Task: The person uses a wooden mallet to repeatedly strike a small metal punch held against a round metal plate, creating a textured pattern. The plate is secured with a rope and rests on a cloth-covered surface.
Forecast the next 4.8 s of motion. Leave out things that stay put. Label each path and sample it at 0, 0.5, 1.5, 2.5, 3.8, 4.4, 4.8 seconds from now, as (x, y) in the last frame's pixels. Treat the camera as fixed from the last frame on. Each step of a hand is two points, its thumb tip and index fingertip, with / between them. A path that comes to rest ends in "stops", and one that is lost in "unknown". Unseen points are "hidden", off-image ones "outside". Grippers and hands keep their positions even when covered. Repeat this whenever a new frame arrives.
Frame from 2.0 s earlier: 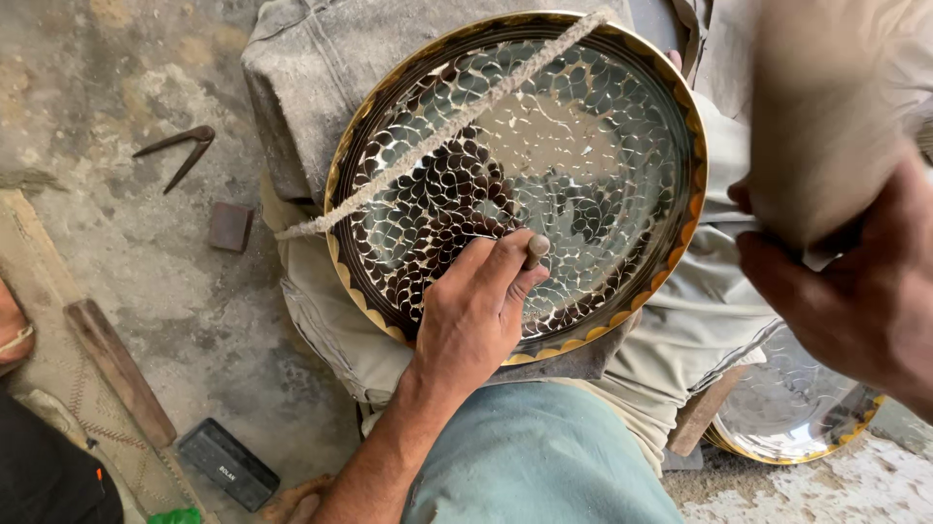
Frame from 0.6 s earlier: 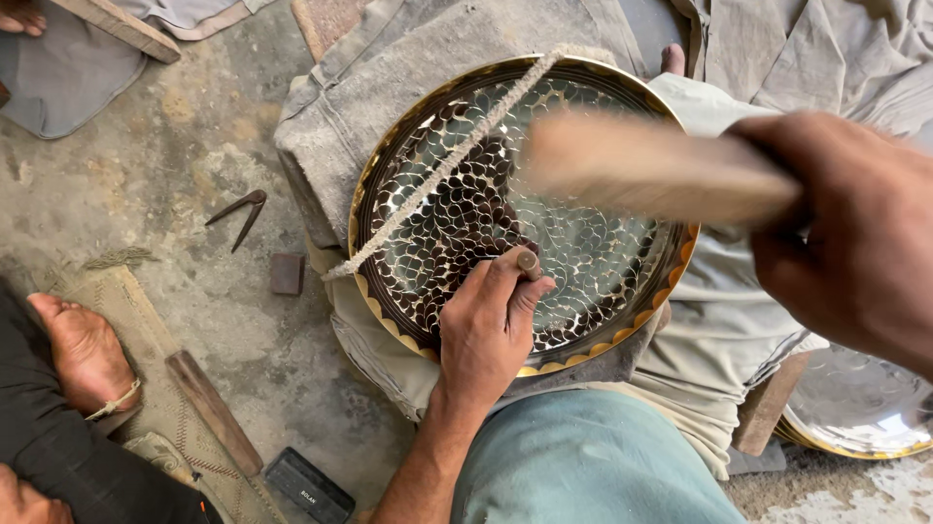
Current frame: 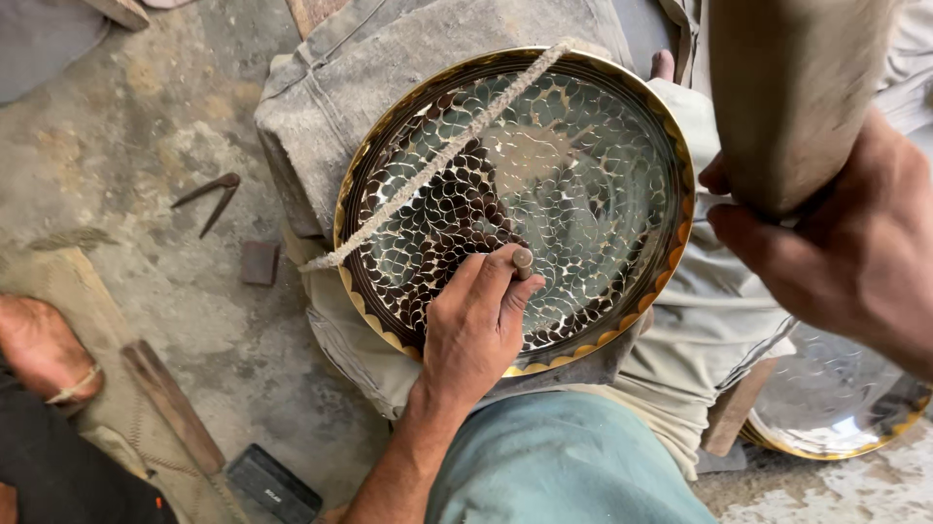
wooden mallet stick: (795, 95) (678, 206) (705, 213) (748, 251) (780, 239) (775, 199) (798, 231)
small metal punch: (522, 262) (523, 272) hidden (459, 279) (535, 222) (542, 224) (538, 238)
left hand: (540, 279)/(525, 252) (542, 280)/(528, 248) (542, 281)/(541, 240) (490, 286)/(479, 269) (546, 247)/(547, 224) (552, 247)/(546, 231) (546, 248)/(553, 221)
right hand: (734, 203)/(721, 138) (735, 205)/(707, 150) (739, 217)/(724, 160) (747, 287)/(763, 231) (739, 299)/(796, 219) (770, 252)/(800, 162) (763, 240)/(780, 162)

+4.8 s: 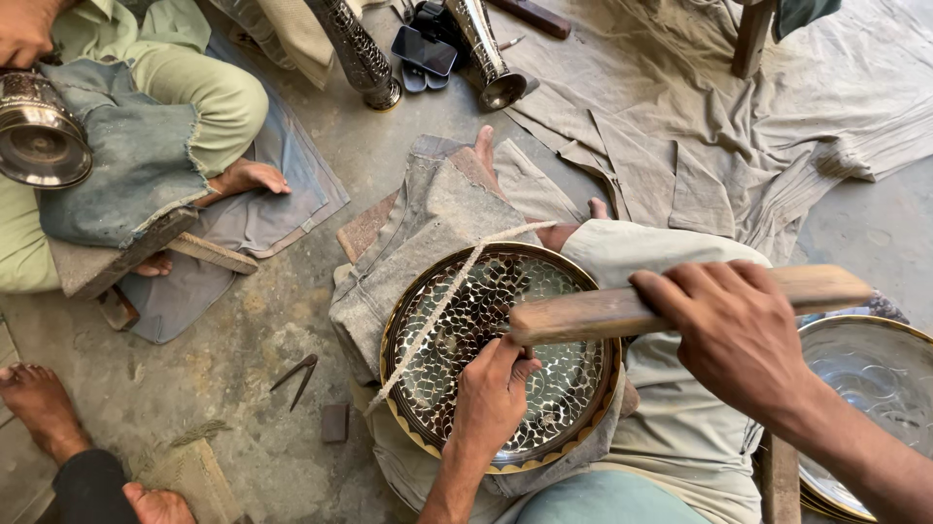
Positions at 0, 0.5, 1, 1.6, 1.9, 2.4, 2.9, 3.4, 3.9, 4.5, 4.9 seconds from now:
wooden mallet stick: (685, 303) (676, 310) (681, 309) (660, 298) (674, 309) (673, 307) (685, 317) (683, 323) (708, 319) (563, 277) (624, 277)
small metal punch: (526, 349) (526, 347) (530, 345) (540, 339) (539, 344) (543, 339) (540, 345) (543, 341) (470, 364) (484, 363) (487, 366)
left hand: (535, 356)/(533, 335) (531, 356)/(533, 329) (535, 358)/(537, 334) (536, 355)/(539, 330) (535, 356)/(543, 331) (531, 355)/(542, 329) (532, 355)/(546, 329) (529, 357)/(543, 332) (494, 366)/(482, 354) (507, 365)/(499, 365) (507, 365)/(497, 363)
right hand: (671, 314)/(649, 264) (678, 321)/(656, 267) (683, 324)/(656, 281) (667, 318)/(664, 275) (670, 320)/(661, 286) (680, 327)/(664, 290) (691, 332)/(671, 291) (688, 341)/(685, 295) (695, 356)/(711, 301) (586, 310)/(544, 246) (584, 318)/(523, 280)

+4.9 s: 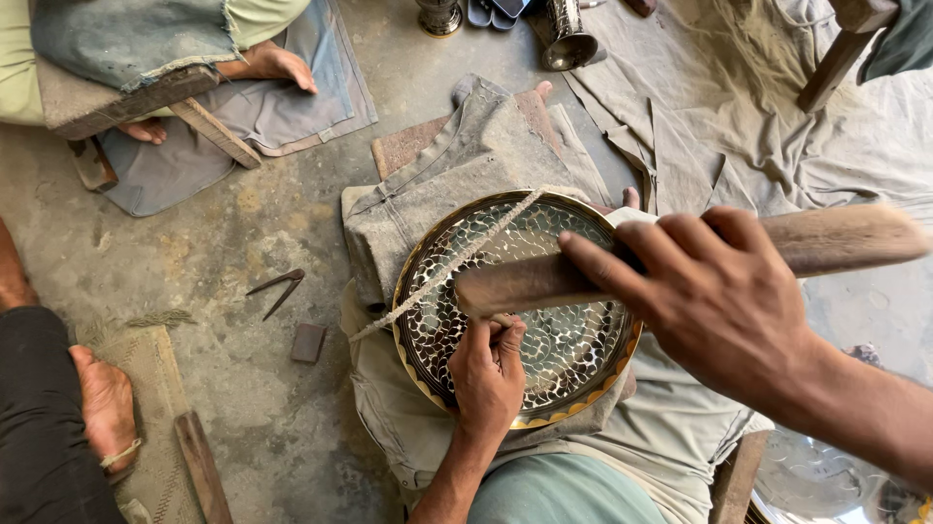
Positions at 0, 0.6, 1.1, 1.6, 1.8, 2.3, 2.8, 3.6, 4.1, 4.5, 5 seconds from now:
wooden mallet stick: (685, 262) (604, 247) (608, 245) (615, 244) (612, 250) (701, 275) (614, 263) (616, 252) (615, 247) (623, 265) (620, 267)
right hand: (625, 293)/(577, 238) (631, 273)/(591, 218) (632, 266)/(594, 213) (635, 276)/(593, 219) (637, 274)/(599, 223) (658, 287)/(624, 245) (637, 282)/(600, 221) (631, 285)/(605, 220) (631, 280)/(604, 219) (621, 280)/(595, 223) (635, 287)/(598, 228)

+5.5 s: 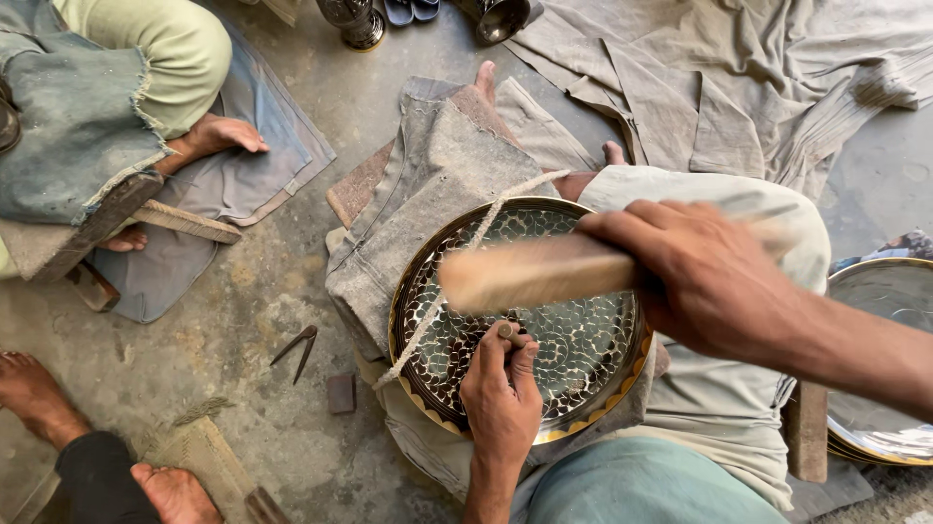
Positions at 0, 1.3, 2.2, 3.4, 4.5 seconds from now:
wooden mallet stick: (620, 262) (763, 320) (692, 227) (558, 266) (542, 252)
small metal punch: (512, 335) (410, 461) (499, 344) (504, 342) (507, 340)
left hand: (531, 341)/(518, 329) (433, 455)/(408, 444) (525, 333)/(518, 332) (527, 332)/(520, 331) (532, 333)/(527, 330)
right hand: (625, 273)/(585, 229) (726, 328)/(743, 288) (699, 267)/(697, 195) (576, 264)/(539, 251) (566, 252)/(510, 239)

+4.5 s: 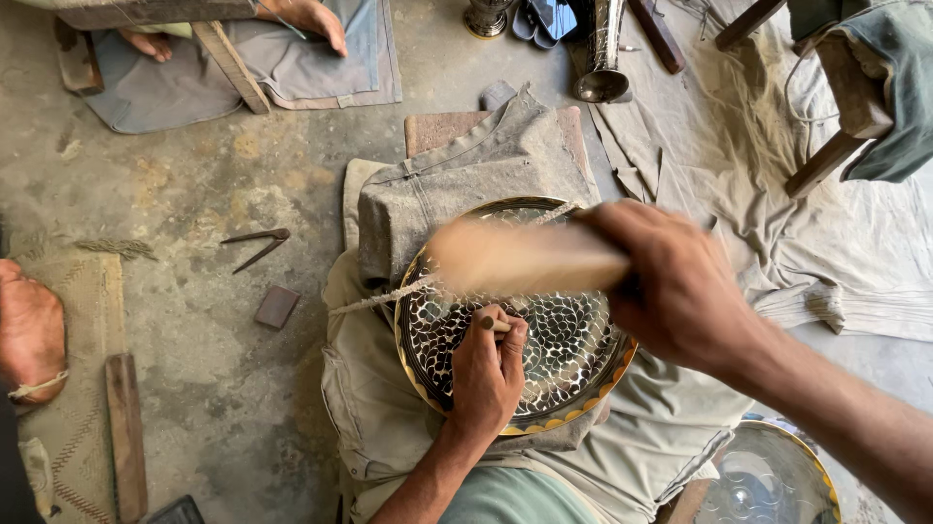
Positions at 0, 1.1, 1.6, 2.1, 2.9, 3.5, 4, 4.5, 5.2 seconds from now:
wooden mallet stick: (590, 258) (588, 265) (596, 285) (678, 280) (672, 304) (719, 297) (706, 300) (705, 296) (735, 344)
small metal punch: (496, 325) (498, 326) hidden hidden (512, 322) (529, 327) (526, 323) (529, 321) (384, 335)
left hand: (522, 328)/(516, 326) (521, 329)/(515, 328) (520, 332)/(512, 329) (518, 331)/(510, 322) (534, 329)/(519, 311) (548, 331)/(541, 317) (546, 334)/(540, 325) (548, 330)/(540, 321) (406, 342)/(391, 334)
right hand: (608, 269)/(573, 233) (600, 270)/(586, 237) (612, 275)/(584, 248) (613, 278)/(591, 250) (680, 310)/(658, 270) (692, 301)/(678, 270) (689, 305)/(676, 271) (680, 295)/(674, 271) (703, 364)/(733, 349)

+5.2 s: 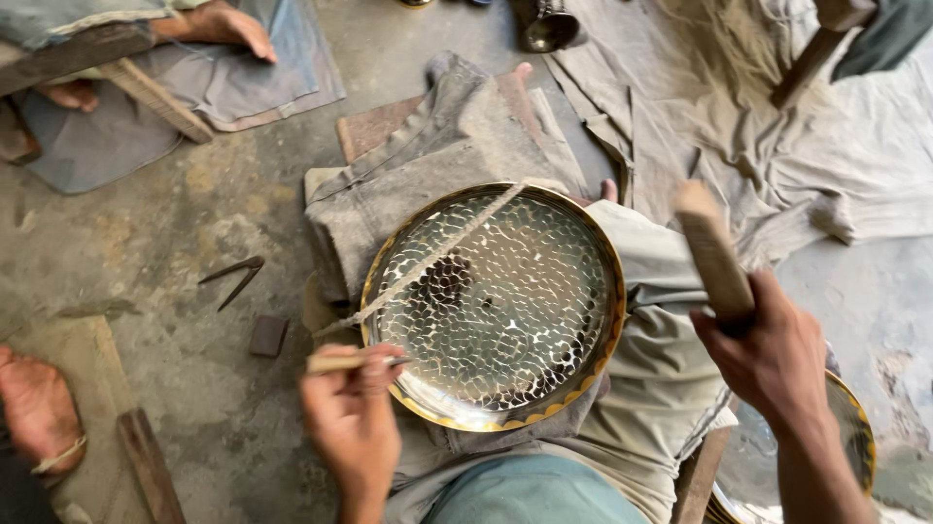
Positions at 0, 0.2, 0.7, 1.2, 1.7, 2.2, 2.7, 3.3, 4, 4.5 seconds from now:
wooden mallet stick: (729, 291) (731, 362) (732, 376) (722, 373) (729, 356) (563, 287) (587, 262) (655, 268) (596, 302) (609, 293)
small metal punch: (354, 361) (285, 391) (364, 353) (392, 428) (462, 310) (466, 325) (470, 341) (472, 343) (472, 350) (473, 356)
left hand: (378, 363)/(363, 357) (312, 382)/(289, 376) (394, 362)/(386, 368) (407, 425)/(403, 415) (491, 320)/(475, 308) (493, 324)/(478, 318) (493, 320)/(482, 319) (494, 323)/(484, 321) (493, 329)/(481, 329) (494, 328)/(482, 328)
right hand: (698, 318)/(729, 296) (692, 363)/(720, 356) (689, 379)/(715, 364) (685, 373)/(711, 357) (691, 377)/(723, 356) (595, 287)/(559, 214) (580, 271)/(533, 220) (599, 284)/(545, 236) (584, 312)/(530, 248) (598, 294)/(546, 246)

